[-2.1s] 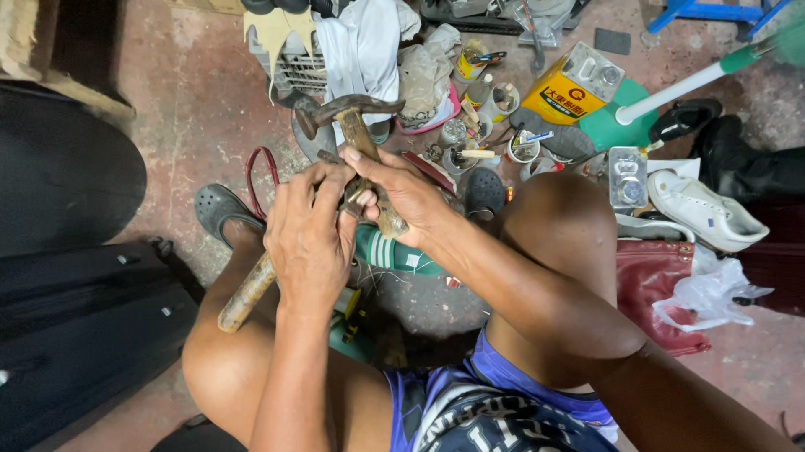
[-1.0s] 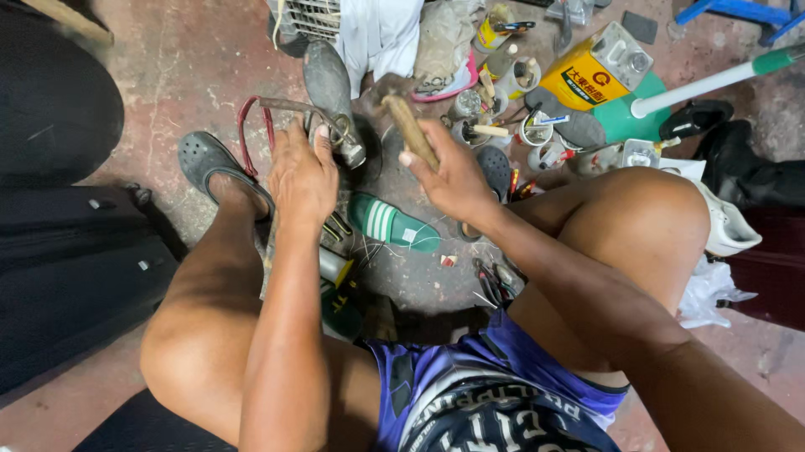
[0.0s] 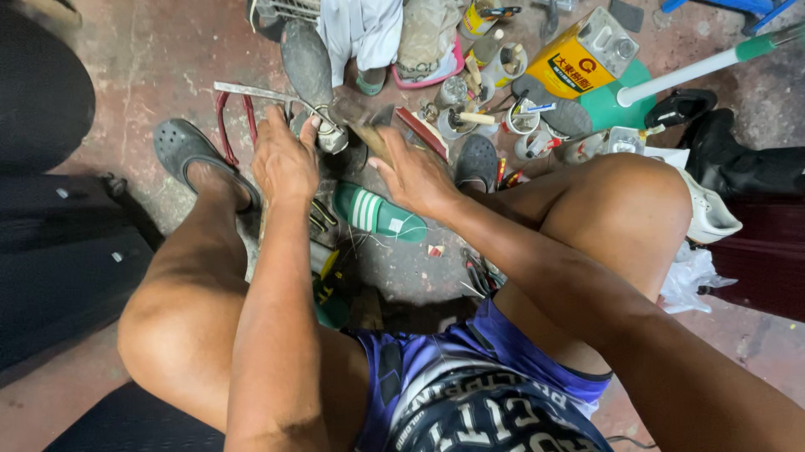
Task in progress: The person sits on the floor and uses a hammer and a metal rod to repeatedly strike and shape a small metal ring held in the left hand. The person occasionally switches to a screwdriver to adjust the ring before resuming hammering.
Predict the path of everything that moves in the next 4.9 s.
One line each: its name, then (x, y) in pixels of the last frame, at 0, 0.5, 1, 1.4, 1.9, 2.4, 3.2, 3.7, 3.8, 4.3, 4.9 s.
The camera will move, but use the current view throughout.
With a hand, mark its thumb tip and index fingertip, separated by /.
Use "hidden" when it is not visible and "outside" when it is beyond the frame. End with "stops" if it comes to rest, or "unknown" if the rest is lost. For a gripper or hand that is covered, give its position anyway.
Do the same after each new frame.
claw hammer with wooden handle: (375, 138) (418, 71) (412, 113) (378, 123) (395, 111) (357, 71) (372, 45) (416, 70) (391, 107) (376, 66) (380, 103)
slim-headed tack hammer with wooden handle: (279, 169) (291, 194) (285, 189) (277, 195) (275, 197) (268, 212) (278, 185) (274, 185) (274, 186) (278, 185) (268, 200)
small brass ring: (323, 119) (302, 101) (321, 109) (326, 126) (333, 114) (344, 121) (349, 104) (345, 99) (345, 101) (343, 100) (334, 98)
left hand: (314, 121)/(279, 114) (294, 115)/(305, 121) (316, 124)/(324, 129) (315, 123)/(317, 125) (319, 121)/(315, 124) (324, 121)/(318, 116) (332, 106)/(338, 110) (330, 109)/(336, 126) (327, 110)/(334, 121) (331, 112)/(331, 106) (327, 114)/(318, 100)
right hand: (374, 163)/(381, 130) (408, 121)/(411, 97) (408, 157)/(410, 122) (384, 162)/(394, 116) (391, 152)/(400, 108) (351, 106)/(357, 82) (343, 78)/(362, 58) (402, 116)/(407, 79) (394, 133)/(397, 94) (372, 106)/(379, 81) (376, 135)/(381, 98)

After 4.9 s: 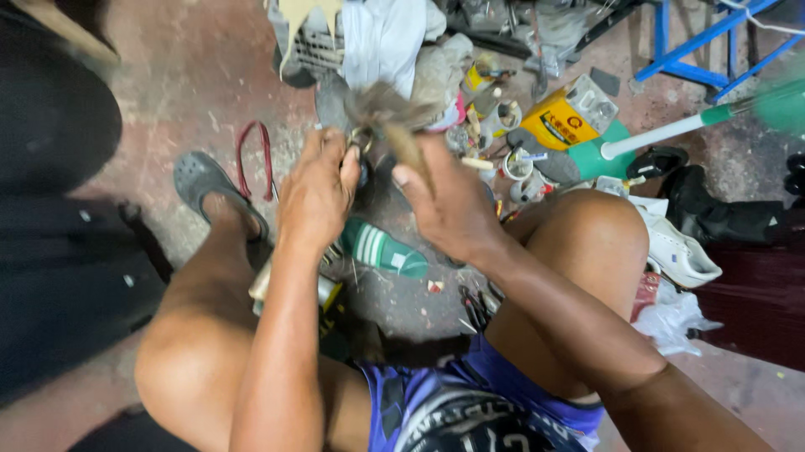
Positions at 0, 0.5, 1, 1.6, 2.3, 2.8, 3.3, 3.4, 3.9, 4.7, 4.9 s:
claw hammer with wooden handle: (402, 144) (397, 141) (429, 149) (423, 169) (382, 158) (392, 184) (385, 182) (384, 182) (387, 174) (386, 178) (386, 171)
slim-headed tack hammer with wooden handle: (292, 226) (289, 230) (298, 243) (323, 233) (305, 226) (317, 222) stops
small brass ring: (360, 138) (356, 142) (369, 165) (388, 182) (325, 166) (337, 170) (345, 172) stops
left hand: (352, 151)/(344, 139) (353, 154)/(344, 143) (367, 179)/(357, 170) (380, 193)/(359, 188) (311, 169)/(312, 174) (325, 168)/(322, 173) (327, 164)/(327, 177) (324, 161)/(329, 177) (326, 159)/(326, 181) (326, 155)/(330, 175) (327, 155)/(335, 175)
right hand: (398, 172)/(403, 140) (397, 175)/(403, 141) (409, 186)/(424, 147) (406, 203)/(415, 172) (374, 181)/(379, 159) (389, 204)/(395, 180) (381, 200)/(386, 173) (381, 199)/(386, 173) (384, 194)/(394, 176) (388, 193)/(394, 166) (384, 186)/(392, 165)

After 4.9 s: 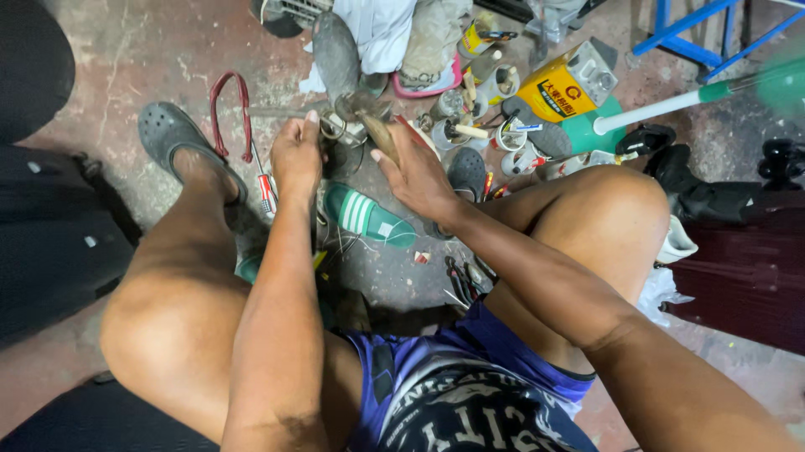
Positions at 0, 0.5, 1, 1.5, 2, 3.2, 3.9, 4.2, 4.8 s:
claw hammer with wooden handle: (379, 133) (432, 73) (363, 80) (368, 55) (403, 91) (416, 107) (393, 105) (393, 108) (400, 110)
slim-headed tack hammer with wooden handle: (299, 182) (315, 207) (284, 182) (262, 187) stops
small brass ring: (332, 127) (340, 101) (344, 113) (347, 90) (355, 87) (352, 96) (355, 107) (358, 110) (353, 104)
left hand: (312, 112)/(321, 136) (340, 118)/(359, 131) (333, 111)/(340, 132) (350, 111)/(336, 97) (355, 98)/(334, 103) (351, 104)/(330, 114) (352, 108)/(331, 108) (352, 113)/(333, 103) (350, 111)/(328, 100)
right hand: (376, 150)/(385, 127) (399, 122)/(414, 76) (352, 118)/(355, 70) (350, 101)/(361, 55) (398, 122)/(407, 83) (403, 134)/(420, 98) (397, 134)/(409, 80) (396, 137)/(407, 89) (391, 136)/(401, 97)

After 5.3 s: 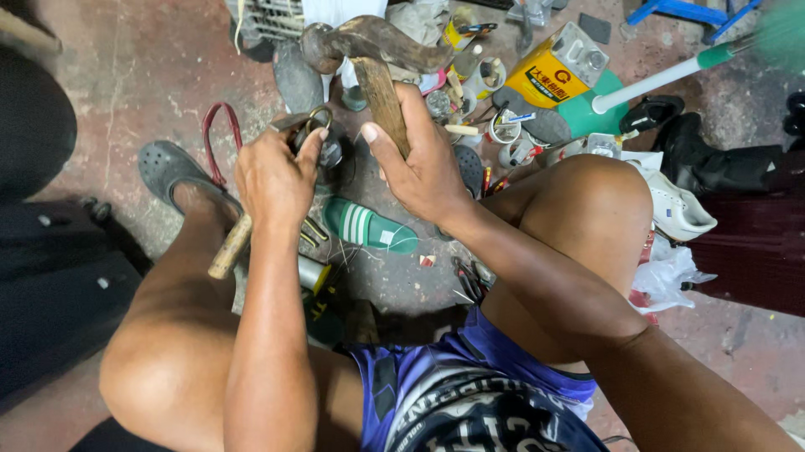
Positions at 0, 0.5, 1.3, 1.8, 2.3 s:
claw hammer with wooden handle: (381, 98) (351, 114) (368, 92) (391, 81) (414, 100)
slim-headed tack hammer with wooden handle: (252, 220) (253, 223) (275, 207) (278, 218) (331, 205)
small brass ring: (318, 122) (305, 124) (356, 144) (365, 142) (384, 138)
left hand: (318, 134)/(300, 133) (313, 133)/(292, 127) (348, 169)/(347, 143) (338, 156)/(340, 111) (360, 163)/(367, 119)
right hand: (366, 135)/(374, 99) (354, 143)/(366, 115) (360, 135)/(364, 108) (372, 123)/(368, 88) (402, 123)/(380, 97)

